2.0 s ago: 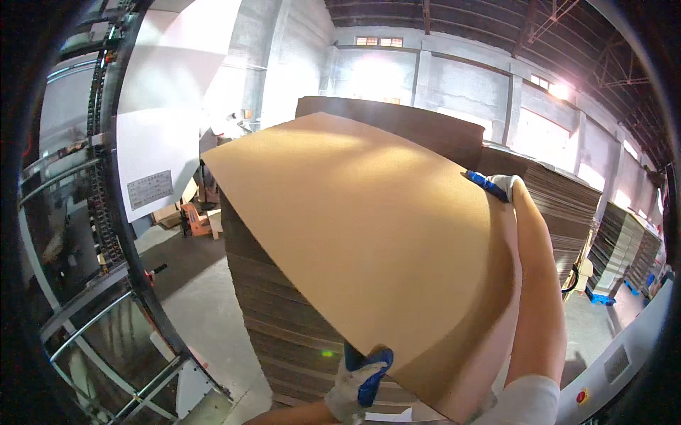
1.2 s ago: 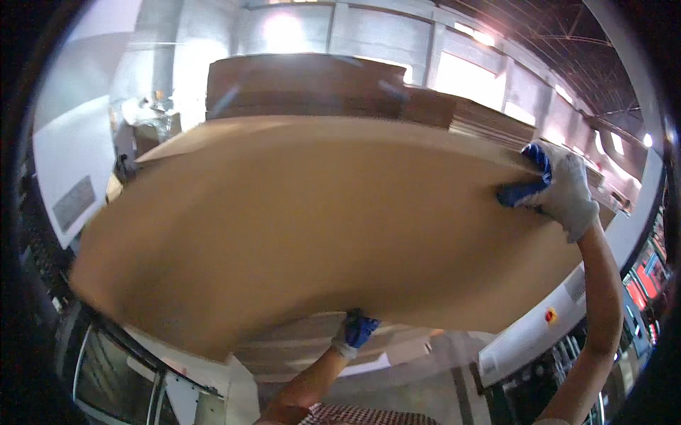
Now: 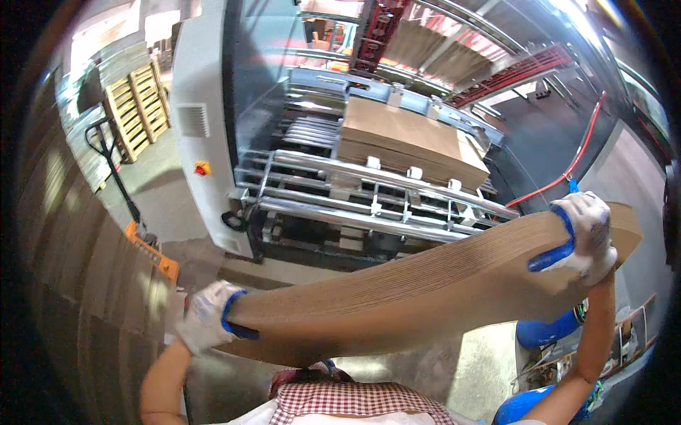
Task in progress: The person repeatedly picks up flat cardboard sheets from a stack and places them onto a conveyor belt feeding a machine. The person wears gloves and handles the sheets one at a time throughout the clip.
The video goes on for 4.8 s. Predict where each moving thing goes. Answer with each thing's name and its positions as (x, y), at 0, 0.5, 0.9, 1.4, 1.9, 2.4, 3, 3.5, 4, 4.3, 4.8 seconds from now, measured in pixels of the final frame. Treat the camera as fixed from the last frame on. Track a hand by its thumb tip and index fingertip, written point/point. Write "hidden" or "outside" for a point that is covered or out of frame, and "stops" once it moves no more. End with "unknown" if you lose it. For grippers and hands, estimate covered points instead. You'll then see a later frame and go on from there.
thick bundle of corrugated cardboard sheets: (404, 297) (478, 81) (485, 92) (444, 132) (428, 129) (424, 128) (407, 140) (407, 138) (409, 135) stops
left hand: (253, 333)/(241, 296) (337, 22)/outside (382, 52)/(393, 29) (366, 139)/(376, 126) (362, 136)/(367, 120) (385, 144)/(380, 127) (381, 173)/(385, 173) (387, 170)/(390, 170) (387, 168)/(389, 167) (383, 171)/(387, 171) (388, 165)/(391, 165)
right hand: (540, 260)/(558, 207) (613, 153)/(620, 138) (555, 121)/(564, 112) (513, 178)/(517, 163) (486, 176)/(489, 160) (471, 162)/(479, 154) (435, 186)/(432, 186) (431, 180)/(429, 179) (438, 176)/(436, 176) (438, 172)/(433, 172) (446, 169)/(432, 172)

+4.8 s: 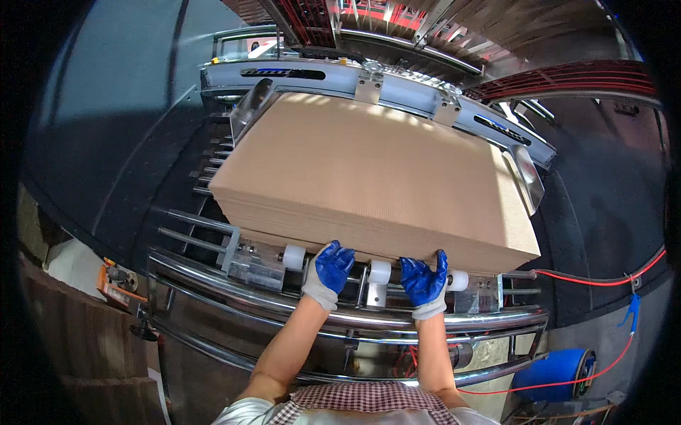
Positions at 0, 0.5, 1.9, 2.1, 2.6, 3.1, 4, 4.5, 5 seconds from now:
thick bundle of corrugated cardboard sheets: (378, 170) (375, 177) (394, 186) (398, 188) (399, 188) (388, 185) (374, 178) stops
left hand: (329, 246)/(336, 245) (328, 252)/(337, 251) (317, 248)/(324, 244) (323, 247)/(330, 244) (323, 242)/(335, 236) (322, 245)/(334, 241) (354, 249)/(346, 243) (327, 264)/(338, 260) (225, 256)/(231, 245)
right hand: (442, 255)/(417, 251) (433, 267)/(416, 267) (446, 261)/(430, 255) (451, 260)/(435, 254) (453, 254)/(439, 243) (447, 263)/(431, 252) (384, 185)/(395, 163) (427, 285)/(429, 279) (430, 268)/(427, 254)

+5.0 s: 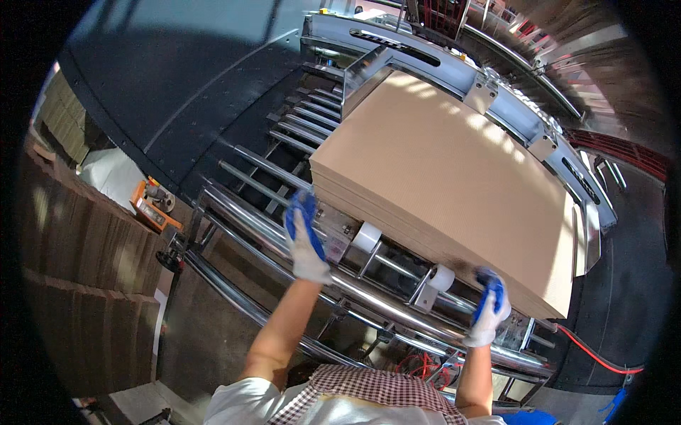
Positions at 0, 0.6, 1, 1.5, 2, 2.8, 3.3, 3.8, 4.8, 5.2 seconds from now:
thick bundle of corrugated cardboard sheets: (452, 186) (452, 179) (475, 179) (424, 273) (424, 273) hidden hidden hidden hidden hidden
left hand: (297, 214)/(303, 203) (300, 150)/(296, 143) (298, 144)/(301, 141) (330, 361)/(323, 337) (247, 402)/(234, 391) (116, 401)/(107, 399) unknown
right hand: (490, 290)/(492, 275) (570, 310)/(565, 303) (569, 313)/(566, 307) (466, 332)/(468, 318) unknown

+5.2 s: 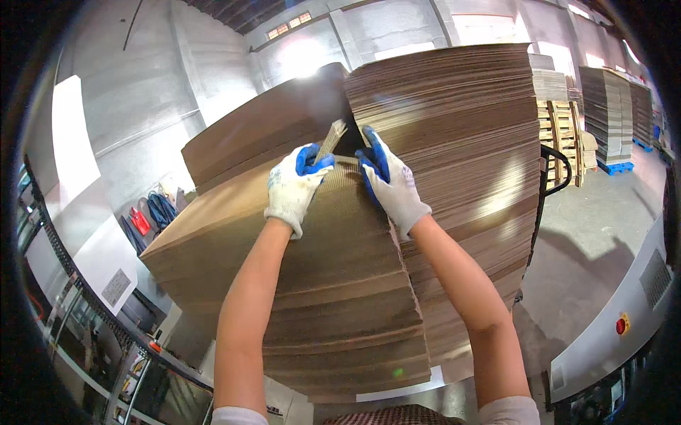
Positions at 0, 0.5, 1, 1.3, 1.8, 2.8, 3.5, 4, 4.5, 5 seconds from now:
thin bundle of corrugated cardboard sheets: (247, 186) (242, 189) (244, 190) (246, 190) (246, 189) (255, 170) (254, 320) (236, 324) hidden hidden
left hand: (327, 165)/(311, 148) (324, 168)/(320, 155) (323, 167)/(317, 157) (324, 168)/(320, 159) (337, 176)/(318, 157) (220, 265)/(173, 229) outside outside outside unknown
right hand: (365, 164)/(368, 131) (360, 161)/(354, 141) (386, 159)/(385, 140) (386, 163)/(381, 142) (361, 157)/(362, 124) (373, 164)/(370, 146) (436, 160)/(458, 132) (426, 197)/(464, 162) unknown

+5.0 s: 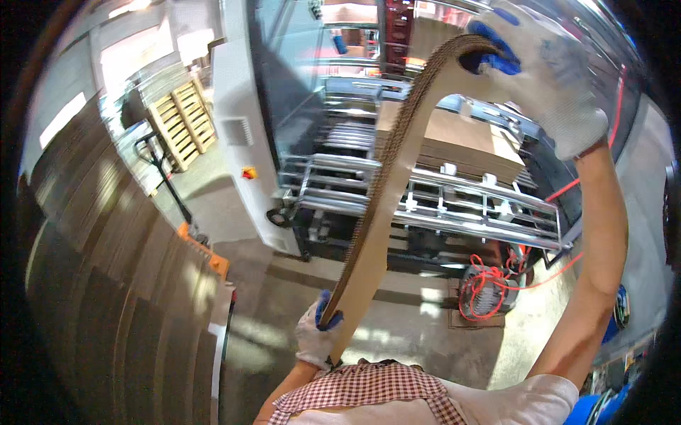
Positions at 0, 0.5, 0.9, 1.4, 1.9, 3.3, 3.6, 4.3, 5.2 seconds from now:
thin bundle of corrugated cardboard sheets: (388, 191) (474, 139) (477, 108) (455, 145) (454, 138) (439, 142) (436, 141) (439, 141) (437, 134)
left hand: (336, 316)/(323, 296) (384, 147)/(396, 118) (415, 113)/(425, 104) (407, 160)/(414, 146) (421, 157)/(421, 138) (418, 158)/(423, 159) (415, 159)/(422, 159) (415, 157)/(420, 159) (425, 169)/(428, 168)
right hand: (494, 66)/(483, 24) (606, 153)/(613, 146) (559, 140)/(562, 130) (529, 190)/(528, 174) (522, 170)/(533, 168) (486, 168)/(477, 169) (496, 173)/(484, 176) (493, 178)/(478, 181) (475, 143)/(468, 149)

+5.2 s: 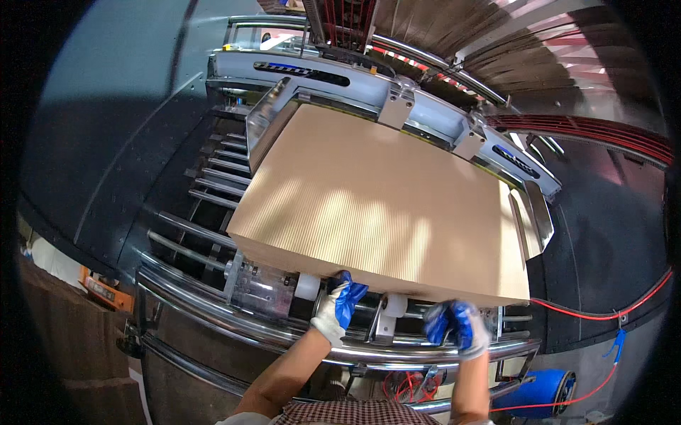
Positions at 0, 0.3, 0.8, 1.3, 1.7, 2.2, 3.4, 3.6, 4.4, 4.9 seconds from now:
thin bundle of corrugated cardboard sheets: (383, 202) (370, 205) (375, 206) (391, 213) (391, 213) (391, 213) hidden hidden hidden hidden
left hand: (341, 280)/(348, 271) (346, 289)/(355, 277) (343, 279)/(352, 278) (342, 272)/(348, 275) (278, 410)/(274, 399) outside unknown
right hand: (458, 295)/(437, 293) (381, 132)/(388, 120) (407, 210)/(412, 184) (431, 308)/(432, 302) (423, 264)/(406, 274) (218, 399)/(219, 393) unknown

